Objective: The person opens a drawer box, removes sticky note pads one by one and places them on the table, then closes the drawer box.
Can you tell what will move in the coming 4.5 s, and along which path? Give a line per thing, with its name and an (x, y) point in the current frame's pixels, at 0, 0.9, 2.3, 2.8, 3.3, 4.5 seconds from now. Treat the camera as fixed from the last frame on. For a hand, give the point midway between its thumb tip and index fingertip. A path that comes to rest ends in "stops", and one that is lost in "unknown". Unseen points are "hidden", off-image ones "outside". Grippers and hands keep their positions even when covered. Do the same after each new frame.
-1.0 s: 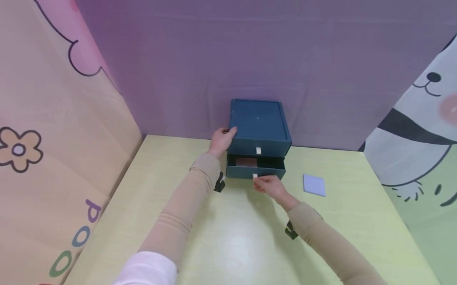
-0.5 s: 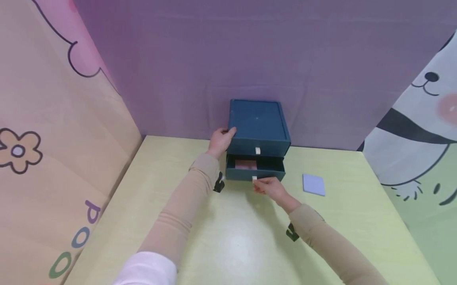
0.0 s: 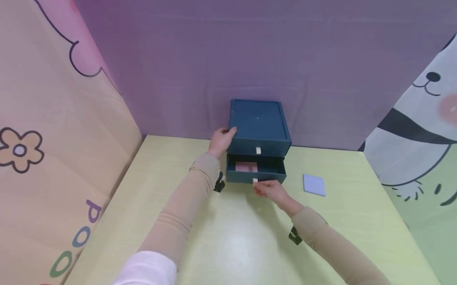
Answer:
dark blue drawer with white pull tab: (256, 170) (257, 173) (257, 176) (257, 177) stops
right hand: (255, 185) (256, 191) (256, 198) (256, 201) (256, 204) (256, 209)

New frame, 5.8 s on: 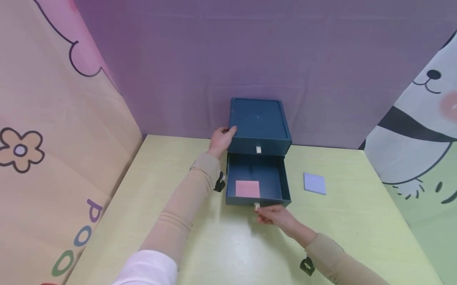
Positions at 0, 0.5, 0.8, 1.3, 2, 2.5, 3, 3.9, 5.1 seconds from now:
right hand: (257, 212) (255, 221) (257, 225) (255, 195) (242, 171) (242, 172) (243, 178) (253, 183) (258, 181)

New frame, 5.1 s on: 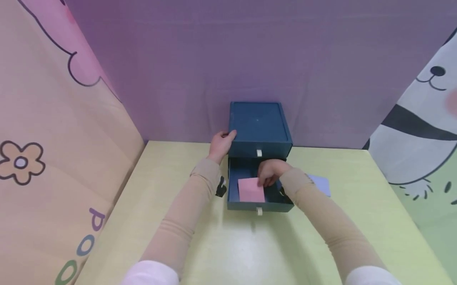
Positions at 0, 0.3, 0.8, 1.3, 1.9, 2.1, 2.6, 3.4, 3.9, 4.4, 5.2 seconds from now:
pink sticky note pad: (251, 190) (251, 188) (250, 185) (249, 184) (248, 180) (248, 178) (252, 177) (259, 175) (268, 171) (275, 173) (296, 182)
right hand: (260, 185) (259, 181) (258, 178) (257, 177) (258, 172) (258, 171) (259, 170) (266, 168) (274, 166) (282, 168) (302, 177)

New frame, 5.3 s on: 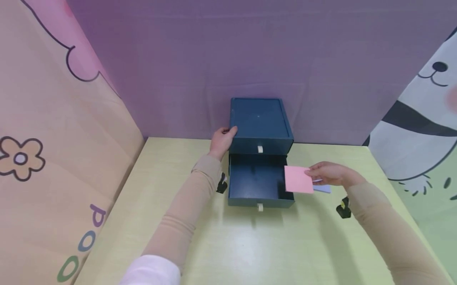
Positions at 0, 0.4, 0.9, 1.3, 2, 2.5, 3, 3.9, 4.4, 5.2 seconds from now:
pink sticky note pad: (298, 180) (308, 188) (316, 196) (316, 201) (321, 208) stops
right hand: (303, 175) (313, 183) (321, 193) (324, 198) (331, 204) (331, 203) (329, 201) (330, 204) (330, 201) (323, 183)

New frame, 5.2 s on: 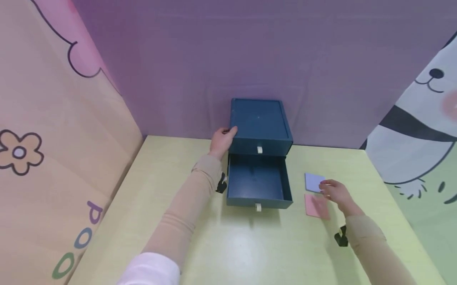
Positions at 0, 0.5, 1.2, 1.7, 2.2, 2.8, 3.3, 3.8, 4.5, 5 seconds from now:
right hand: (320, 185) (294, 182) (268, 225) (255, 222) (255, 215) (255, 214) (255, 214) (256, 213) (259, 212) (260, 210)

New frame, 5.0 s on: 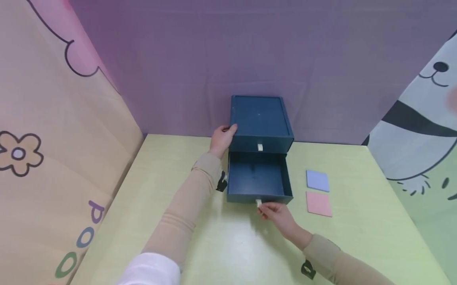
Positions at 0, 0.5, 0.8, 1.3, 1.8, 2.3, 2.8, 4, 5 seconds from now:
dark blue drawer with white pull tab: (259, 179) (259, 177) (258, 175) (259, 172) (258, 171) (258, 170) (258, 168) (257, 166) (257, 164)
right hand: (261, 208) (261, 204) (259, 200) (261, 193) (260, 190) (258, 188) (258, 183) (257, 177) (258, 171)

